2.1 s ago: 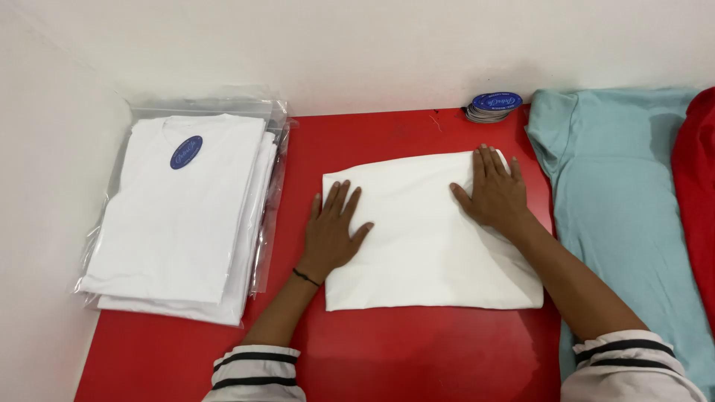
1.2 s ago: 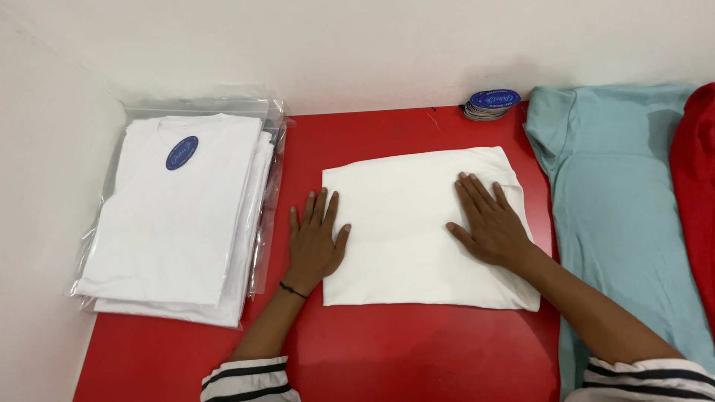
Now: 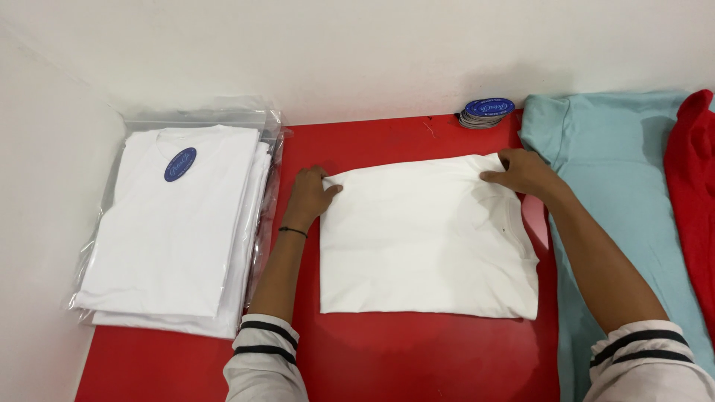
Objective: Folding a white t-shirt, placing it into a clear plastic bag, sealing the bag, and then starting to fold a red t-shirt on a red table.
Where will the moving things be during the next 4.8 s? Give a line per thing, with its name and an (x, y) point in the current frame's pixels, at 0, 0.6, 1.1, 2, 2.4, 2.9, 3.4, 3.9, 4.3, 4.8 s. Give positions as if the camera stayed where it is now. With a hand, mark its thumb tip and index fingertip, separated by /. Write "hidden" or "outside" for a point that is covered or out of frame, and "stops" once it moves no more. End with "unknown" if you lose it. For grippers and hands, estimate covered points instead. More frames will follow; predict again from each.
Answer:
folded white t-shirt: (426, 237) (427, 237) (430, 225) (424, 254) (425, 255) (425, 255) (424, 253) (423, 196) stops
left hand: (338, 186)/(326, 178) (338, 194)/(332, 184) (314, 208)/(330, 202) (313, 254)/(329, 257) (380, 243)/(389, 221) (394, 257)/(376, 216) (372, 292)/(360, 230) (346, 223)/(320, 191) (342, 223)/(326, 198) (329, 217)/(320, 198)
right hand: (485, 176)/(497, 170) (492, 175)/(495, 165) (529, 196)/(529, 186) (523, 294)/(509, 283) (461, 256)/(463, 223) (444, 273)/(450, 225) (478, 303)/(479, 239) (489, 226)/(478, 195) (438, 226)/(439, 195) (341, 210)/(342, 199)

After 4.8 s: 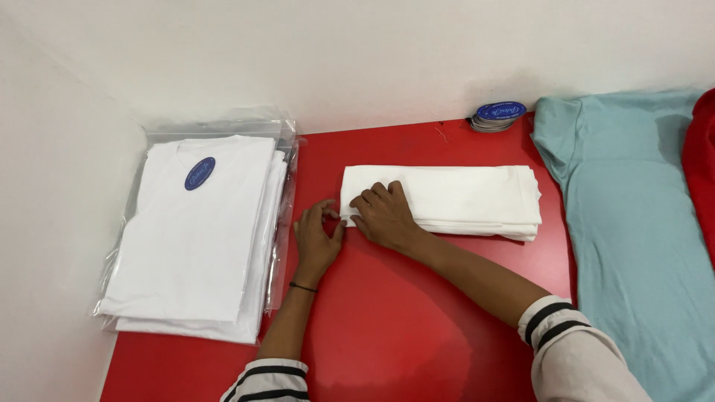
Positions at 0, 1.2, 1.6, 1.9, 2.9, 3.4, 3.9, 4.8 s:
light blue t-shirt: (632, 221) (632, 221) (632, 221) (632, 221) (650, 232) (687, 261) (704, 279) (712, 272)
left hand: (343, 222)/(335, 203) (338, 226)/(351, 219) (397, 196)/(405, 170) (412, 202)/(407, 173) (412, 190)/(398, 167) (517, 193)/(516, 169) (608, 204)/(576, 161) (630, 189)/(632, 166)
right hand: (355, 215)/(356, 204) (485, 220)/(494, 183) (456, 204)/(460, 167) (449, 215)/(453, 180) (549, 165)/(572, 141) outside outside outside

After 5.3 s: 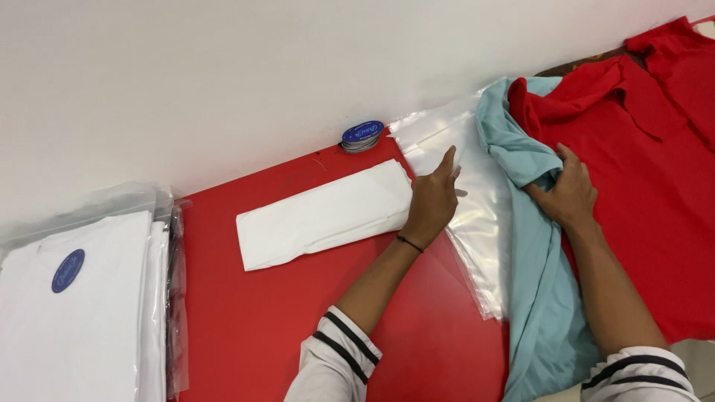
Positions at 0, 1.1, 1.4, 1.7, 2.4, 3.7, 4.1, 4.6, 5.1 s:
clear plastic zip bag: (465, 201) (345, 300) (328, 302) (321, 299) (309, 243) (277, 267) (274, 262) (272, 266) (275, 255)
light blue t-shirt: (538, 234) (501, 207) stops
left hand: (455, 175)/(456, 149) (285, 196)/(271, 160) (304, 233)/(282, 176) (287, 251)/(265, 183) (204, 242)/(195, 228) (311, 217)/(315, 212) (308, 219)/(313, 220) (309, 224)/(303, 225) (299, 224)/(287, 222)
right hand: (526, 183)/(560, 145) (456, 169)/(458, 142) (355, 215)/(346, 198) (340, 222)/(331, 214) (386, 181)/(386, 174) (317, 213)/(321, 212) (317, 211)/(324, 219) (317, 202)/(323, 204) (339, 207)/(344, 205)

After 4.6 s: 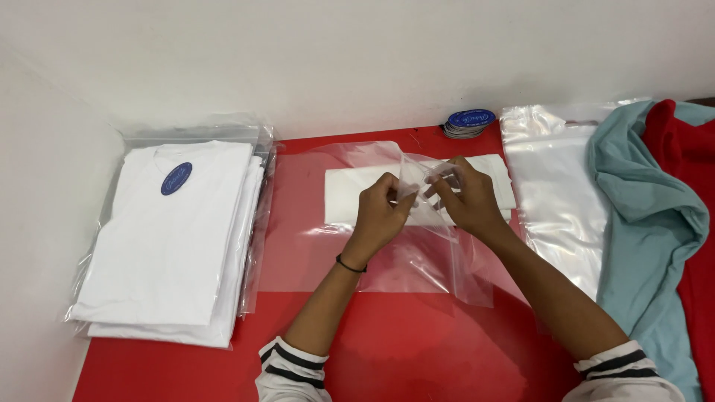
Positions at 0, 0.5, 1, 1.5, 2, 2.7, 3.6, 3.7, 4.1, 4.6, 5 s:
clear plastic zip bag: (369, 226) (369, 216) (379, 203) (382, 207) (383, 213) (389, 202) (379, 209) (374, 210) (380, 219) (384, 232) (385, 227)
left hand: (414, 195)/(407, 195) (399, 194)/(388, 188) (386, 187)/(363, 163) (423, 216)/(426, 214) (425, 260)/(419, 227) (385, 213)/(389, 214) (385, 219)/(403, 207) (405, 231)/(412, 187) (359, 219)/(343, 179) (330, 201)/(331, 197) (328, 204)/(330, 201)
right hand: (430, 176)/(434, 179) (445, 187)/(450, 187) (458, 181)/(462, 173) (457, 178)/(459, 168) (469, 167)/(471, 157) (474, 157)/(484, 134) (440, 255)/(437, 233) (438, 249)/(420, 230) (467, 221)/(450, 219) (499, 183)/(453, 207) (461, 185)/(436, 168)

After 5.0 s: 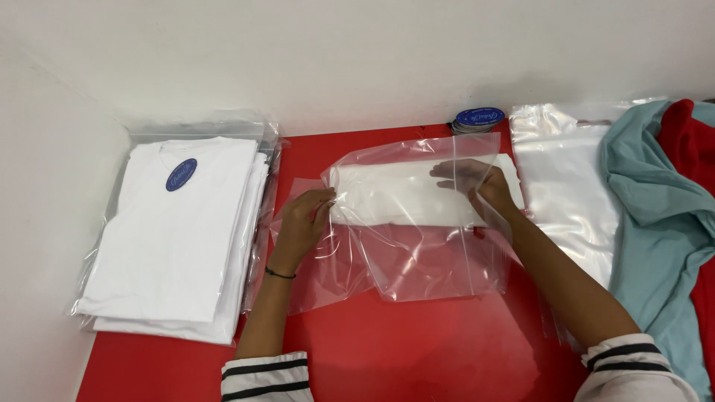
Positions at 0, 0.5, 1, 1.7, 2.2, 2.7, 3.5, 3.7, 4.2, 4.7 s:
folded white t-shirt: (426, 192) (426, 192) (426, 192) (425, 192) (523, 214) (574, 234) (586, 233) (595, 226) (570, 244) (529, 245)
clear plastic zip bag: (391, 226) (388, 230) (389, 231) (365, 244) (363, 246) (370, 242) (367, 245) (371, 242) (375, 245) (377, 241)
left hand: (333, 202)/(335, 199) (324, 205)/(326, 197) (380, 214)/(368, 179) (347, 204)/(349, 196) (343, 206)/(347, 203) (411, 238)/(394, 186) (406, 236)/(402, 211) (411, 235)/(407, 209) (414, 237)/(407, 212) (416, 239)/(410, 210)
right hand: (469, 183)/(443, 166) (448, 159)/(424, 176) (429, 172)/(430, 170) (471, 175)/(472, 156) (575, 196)/(577, 177) (556, 200)/(554, 173) (521, 207)/(510, 193) (564, 192)/(539, 171) (485, 222)/(474, 216) (476, 222)/(477, 207)

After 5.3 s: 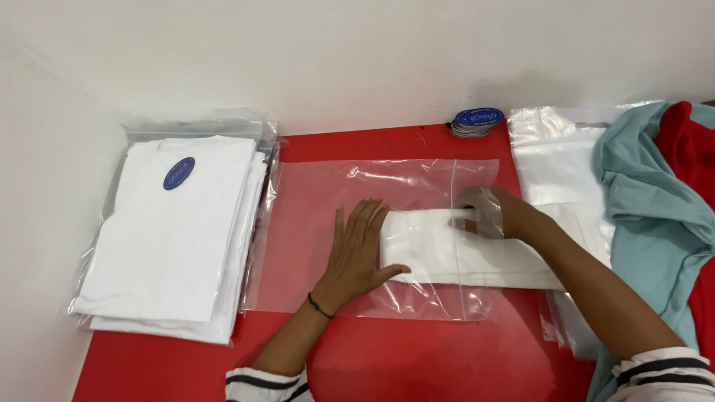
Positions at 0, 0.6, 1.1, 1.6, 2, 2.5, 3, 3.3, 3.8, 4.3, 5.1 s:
folded white t-shirt: (492, 246) (455, 245) (470, 260) (432, 258) (409, 253) (389, 254) (367, 249) (366, 250) (367, 251) (373, 245) (387, 235)
clear plastic zip bag: (373, 238) (371, 240) (391, 230) stops
left hand: (411, 268)/(387, 207) (400, 303)/(384, 228) (398, 293)/(378, 229) (398, 289)/(376, 228) (396, 288)/(372, 228) (397, 288)/(375, 229) (396, 289)/(374, 231) (396, 286)/(371, 229) (396, 284)/(373, 230) (397, 283)/(371, 230) (381, 263)/(355, 226)
right hand: (452, 225)/(452, 216) (418, 226)/(417, 223) (459, 233)/(461, 228) (420, 239)/(419, 221) (410, 227)/(411, 215) (404, 230)/(404, 222) (389, 227)/(389, 217) (389, 227)/(387, 209) (445, 316)/(424, 277) (455, 238)/(446, 226) (458, 181)/(473, 170)

